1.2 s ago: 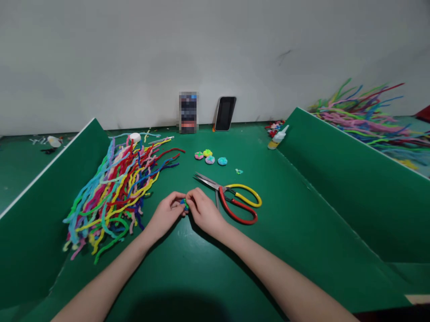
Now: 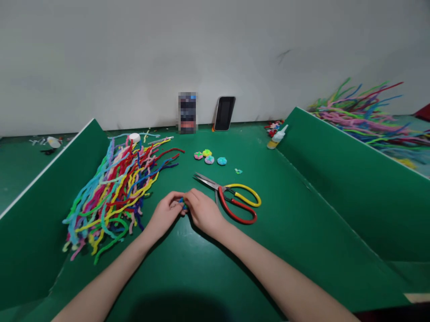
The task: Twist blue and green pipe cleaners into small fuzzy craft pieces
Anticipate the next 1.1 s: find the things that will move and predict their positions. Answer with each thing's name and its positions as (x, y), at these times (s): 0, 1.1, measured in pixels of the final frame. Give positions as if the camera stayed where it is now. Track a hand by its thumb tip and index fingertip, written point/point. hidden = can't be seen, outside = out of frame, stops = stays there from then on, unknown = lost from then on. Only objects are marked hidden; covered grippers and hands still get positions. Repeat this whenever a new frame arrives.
right hand: (188, 202)/(182, 203) (190, 196)/(185, 194)

